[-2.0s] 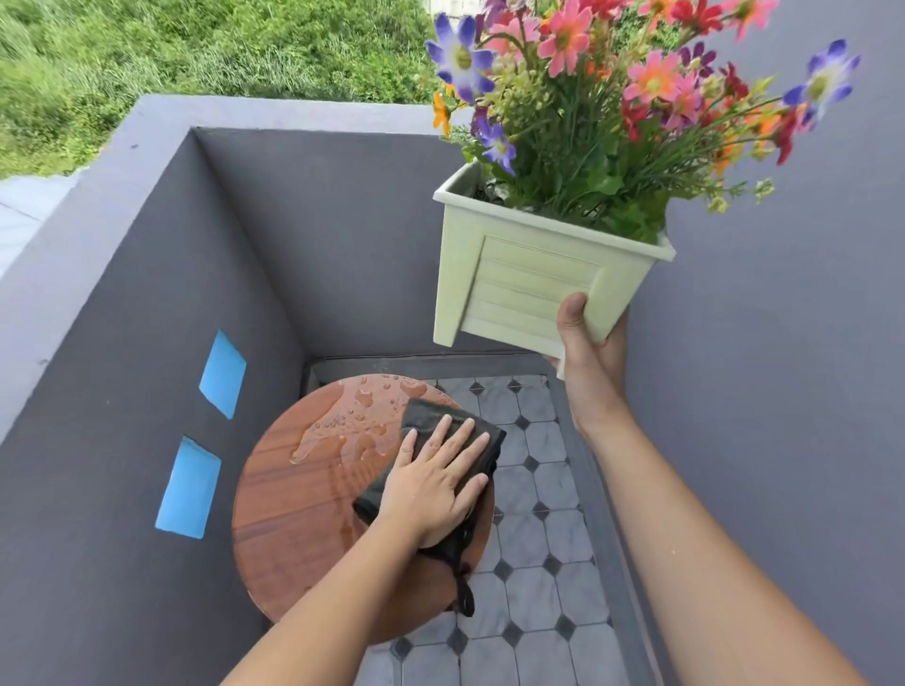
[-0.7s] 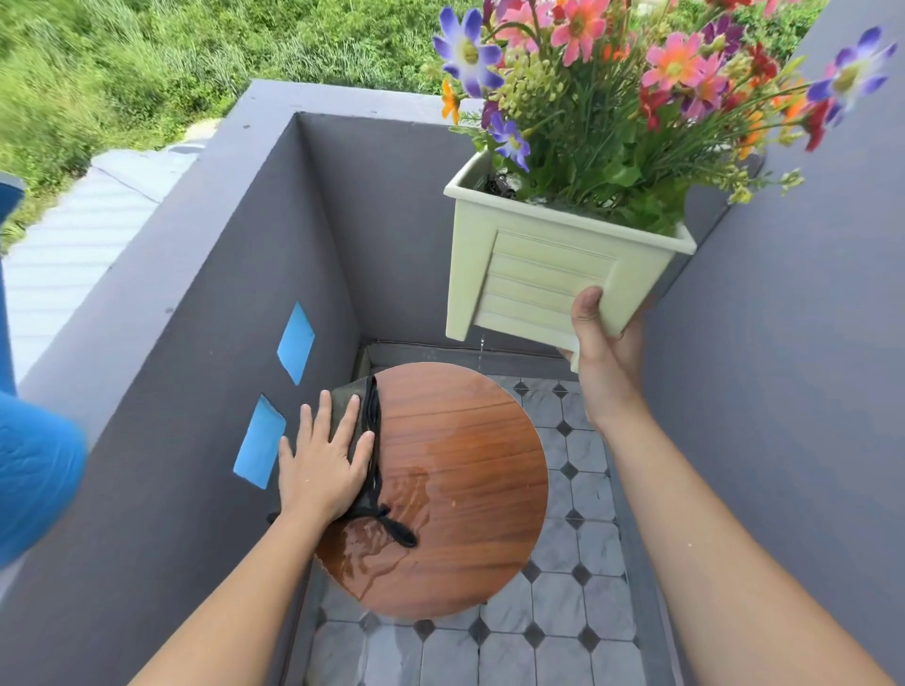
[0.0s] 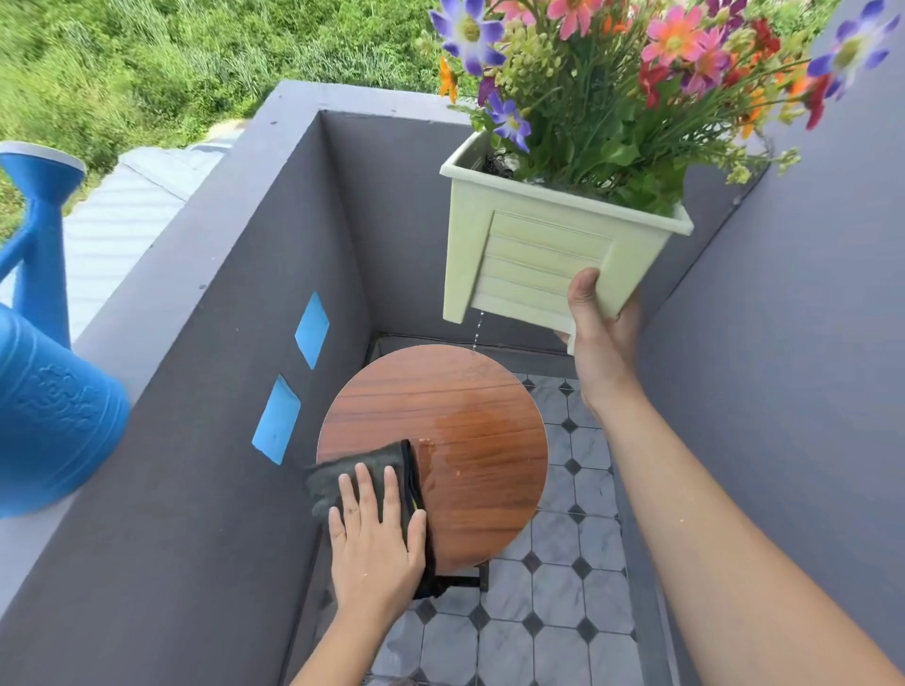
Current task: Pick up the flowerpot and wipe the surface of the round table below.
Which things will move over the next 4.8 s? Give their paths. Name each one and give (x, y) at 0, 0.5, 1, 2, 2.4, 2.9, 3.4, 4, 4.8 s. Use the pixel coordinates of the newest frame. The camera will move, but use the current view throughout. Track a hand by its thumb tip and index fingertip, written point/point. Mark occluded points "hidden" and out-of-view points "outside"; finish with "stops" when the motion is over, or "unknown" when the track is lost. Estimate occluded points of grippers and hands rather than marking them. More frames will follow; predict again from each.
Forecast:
cream flowerpot with colorful flowers: (566, 201) (589, 195) (645, 200) (705, 213) (695, 221) (684, 218) (669, 211) (653, 206) (620, 230)
dark rag: (375, 502) (476, 528) (538, 533) (468, 510) (496, 500) (447, 503) (498, 424) (404, 375) (367, 494)
left hand: (419, 509)/(384, 480) (508, 593)/(512, 517) (526, 494)/(518, 474) (440, 476)/(462, 440) (463, 470)/(489, 436) (492, 522)/(489, 497) (536, 426)/(533, 389) (437, 364)/(404, 338) (411, 473)/(356, 456)
right hand: (585, 266)/(590, 249) (605, 262)/(614, 242) (658, 264)/(680, 247) (715, 277)/(727, 264) (705, 286)/(715, 275) (689, 283)/(705, 273) (675, 269)/(689, 261) (658, 263)/(672, 254) (638, 301)/(644, 273)

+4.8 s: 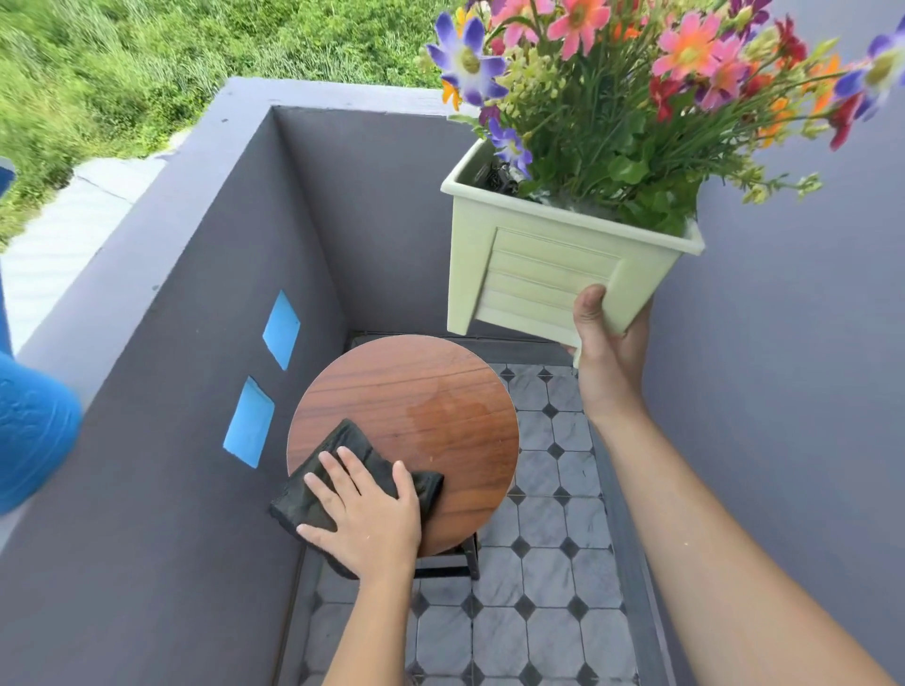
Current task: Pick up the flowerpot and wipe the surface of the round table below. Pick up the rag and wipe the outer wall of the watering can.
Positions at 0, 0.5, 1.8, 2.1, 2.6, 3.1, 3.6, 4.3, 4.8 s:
cream flowerpot with colorful flowers: (570, 219) (464, 319) (452, 332) (400, 364) (372, 378) (385, 433) (397, 448) (418, 440) (418, 440)
dark rag: (351, 492) (347, 533) (350, 628) (294, 506) (298, 504) (300, 516) (299, 517) (217, 597) outside
left hand: (393, 468)/(338, 457) (352, 508)/(309, 477) (335, 565)/(324, 532) (278, 434)/(297, 433) (307, 431)/(300, 419) (310, 448)/(305, 430) (307, 443)/(303, 428) (235, 546)/(222, 501) outside
right hand: (587, 285)/(598, 259) (492, 371)/(502, 341) (476, 384)/(492, 355) (436, 412)/(449, 379) (418, 426)/(429, 397) (434, 461)/(449, 456) (434, 482)/(456, 466) (330, 636)/(331, 626) outside

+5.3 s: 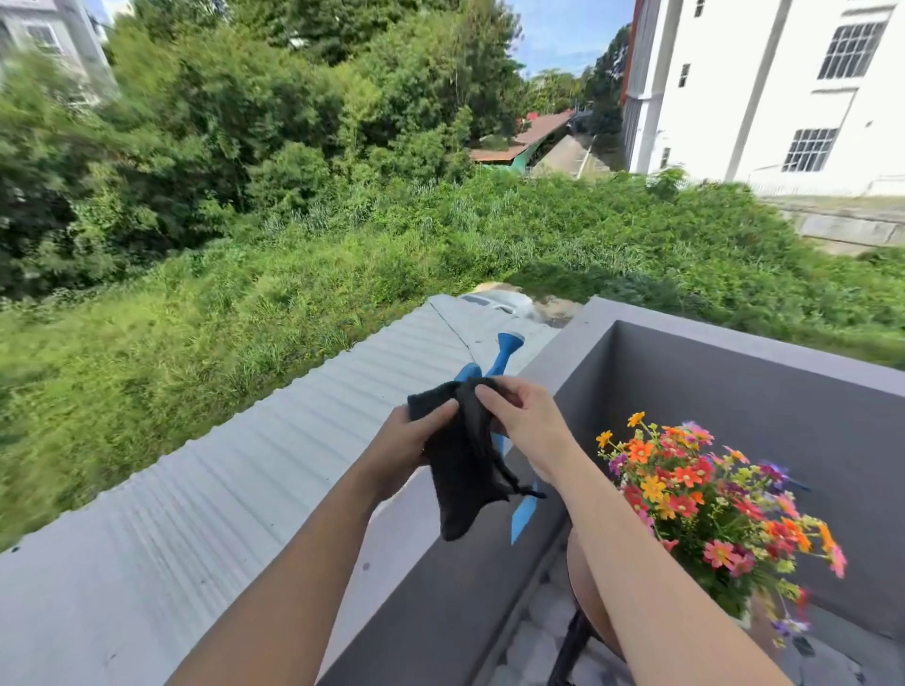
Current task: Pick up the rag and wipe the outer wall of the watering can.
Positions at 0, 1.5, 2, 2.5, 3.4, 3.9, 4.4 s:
dark rag: (464, 453) (467, 428) (567, 376) outside outside outside outside
blue watering can: (481, 379) (486, 449) (591, 416) outside outside outside outside
left hand: (454, 404)/(471, 408) (486, 380)/(469, 397) (604, 314)/(579, 334) outside outside outside outside
right hand: (476, 390)/(466, 386) (499, 402)/(507, 379) (620, 352)/(629, 318) outside outside outside outside

